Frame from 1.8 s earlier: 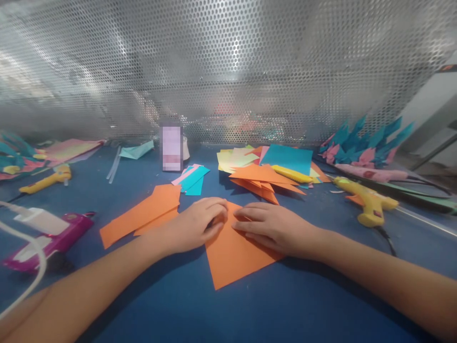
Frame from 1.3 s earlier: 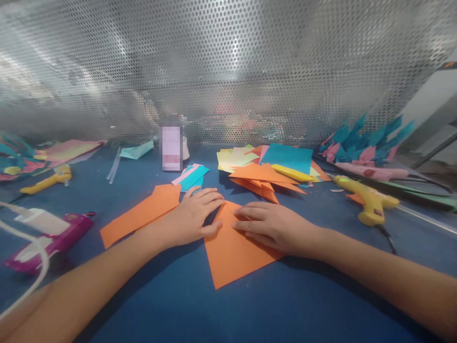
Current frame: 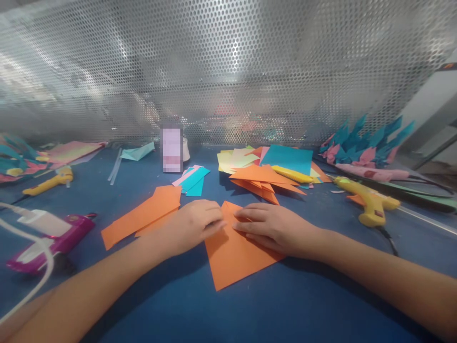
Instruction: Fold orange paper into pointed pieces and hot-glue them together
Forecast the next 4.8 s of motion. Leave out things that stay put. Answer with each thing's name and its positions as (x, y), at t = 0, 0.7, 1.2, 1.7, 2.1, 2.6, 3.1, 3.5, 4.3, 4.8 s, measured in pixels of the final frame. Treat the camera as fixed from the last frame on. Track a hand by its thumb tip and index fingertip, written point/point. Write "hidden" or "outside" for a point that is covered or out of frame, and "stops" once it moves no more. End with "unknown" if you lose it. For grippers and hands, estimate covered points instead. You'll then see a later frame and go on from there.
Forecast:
left hand: (223, 222)/(218, 230) (224, 217)/(227, 217) (223, 217)/(231, 210) (222, 215)/(232, 207) (221, 216)/(232, 209) (220, 214)/(232, 208) (220, 216)/(232, 208) (221, 214)/(227, 213) (222, 219)/(240, 213) (221, 220)/(240, 212)
right hand: (245, 233)/(234, 229) (245, 234)/(233, 229) (247, 235)/(234, 230) (246, 235)/(233, 230) (246, 231)/(233, 220) (248, 230)/(248, 223) (248, 227)/(253, 223) (249, 215)/(244, 207) (254, 205)/(243, 208) (254, 210)/(243, 215)

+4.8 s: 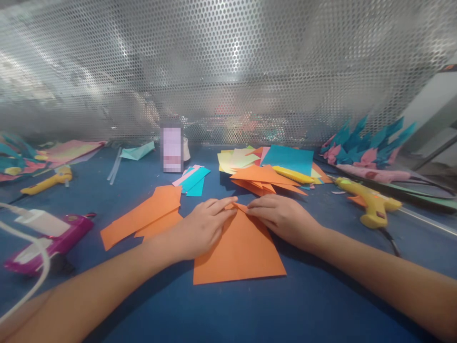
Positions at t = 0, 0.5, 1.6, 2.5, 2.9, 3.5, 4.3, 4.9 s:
left hand: (223, 221)/(242, 213) (225, 221)/(239, 213) (222, 220)/(238, 211) (220, 220)/(238, 209) (220, 220)/(237, 209) (220, 220)/(232, 203) (220, 220)/(233, 204) (221, 219)/(231, 210)
right hand: (255, 211)/(245, 216) (256, 213)/(246, 216) (255, 215)/(246, 217) (261, 214)/(248, 215) (262, 212)/(261, 219) (259, 210)/(259, 217) (250, 215)/(247, 213) (246, 222)/(239, 223)

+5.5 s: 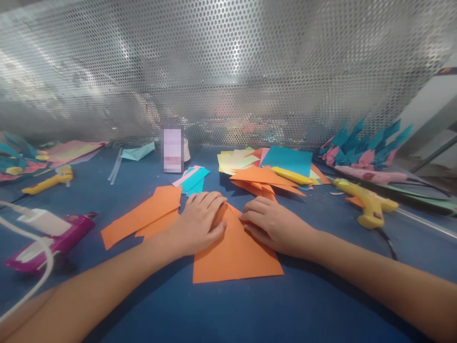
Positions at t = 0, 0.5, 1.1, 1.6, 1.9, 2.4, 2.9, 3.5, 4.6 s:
orange paper sheet with folded corners: (235, 240) (234, 240) (234, 241) (243, 247) stops
left hand: (225, 222)/(229, 206) (209, 208)/(209, 203) (210, 210)/(211, 212) (215, 212)/(218, 215) (215, 213)/(219, 221) (217, 216)/(219, 225) (216, 218)/(220, 226) (217, 219)/(220, 227) (218, 222)/(221, 228)
right hand: (245, 223)/(241, 224) (246, 224)/(233, 216) (245, 226)/(229, 217) (249, 218)/(240, 224) (248, 219)/(238, 223) (249, 219)/(230, 211) stops

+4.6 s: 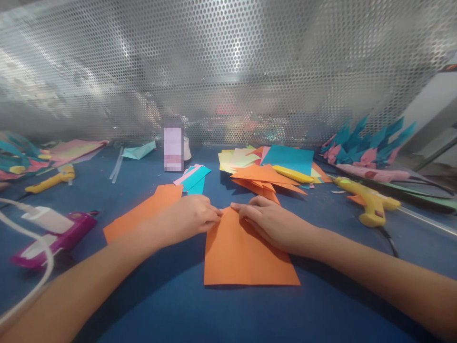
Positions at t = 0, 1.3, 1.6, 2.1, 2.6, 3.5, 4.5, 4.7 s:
left hand: (219, 220)/(221, 226) (216, 219)/(218, 226) (219, 214)/(220, 216) (219, 214)/(210, 216) (222, 222)/(220, 222) (226, 226)/(233, 220) (218, 223)/(217, 232) (216, 225)/(216, 234)
right hand: (251, 218)/(231, 206) (251, 215)/(232, 206) (249, 216)/(233, 206) (250, 216)/(234, 211) (250, 217)/(234, 211) (250, 217)/(243, 212) (255, 217)/(248, 215) (254, 218)/(247, 215)

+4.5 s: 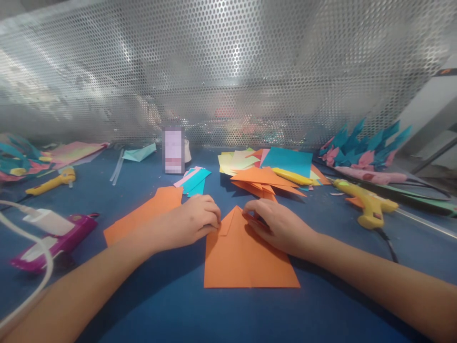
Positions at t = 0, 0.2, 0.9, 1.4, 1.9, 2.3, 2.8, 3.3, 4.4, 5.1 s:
orange paper sheet with folded corners: (244, 249) (245, 249) (250, 235) (239, 217) (231, 223) (232, 227) (233, 229) (234, 231) (232, 234) (232, 235)
left hand: (218, 224)/(217, 234) (216, 227)/(216, 236) (227, 237)/(220, 228) (224, 235)/(223, 224) (212, 223)/(215, 233) (224, 239)/(225, 242) (228, 242)/(233, 220) (229, 247)/(231, 226) (228, 246)/(226, 221) (228, 245)/(227, 220)
right hand: (255, 219)/(247, 217) (254, 220)/(247, 217) (248, 234)/(239, 219) (244, 251)/(232, 245) (253, 233)/(249, 240) (251, 222)/(243, 210) (249, 223)/(239, 198) (249, 227)/(241, 189) (247, 224)/(232, 214) (247, 225)/(229, 221)

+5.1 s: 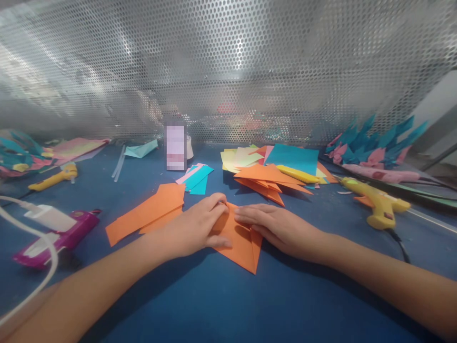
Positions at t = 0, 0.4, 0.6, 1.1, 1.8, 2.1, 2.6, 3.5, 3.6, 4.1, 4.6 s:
left hand: (233, 244)/(231, 218) (233, 243)/(233, 214) (234, 242)/(235, 214) (233, 244)/(233, 216) (233, 244)/(232, 210) (233, 245)/(232, 211) (235, 243)/(228, 213) (234, 244)/(233, 208) (234, 244)/(233, 208) (234, 245)/(234, 210) (234, 244)/(234, 212)
right hand: (253, 225)/(234, 220) (253, 224)/(238, 223) (253, 224)/(239, 225) stops

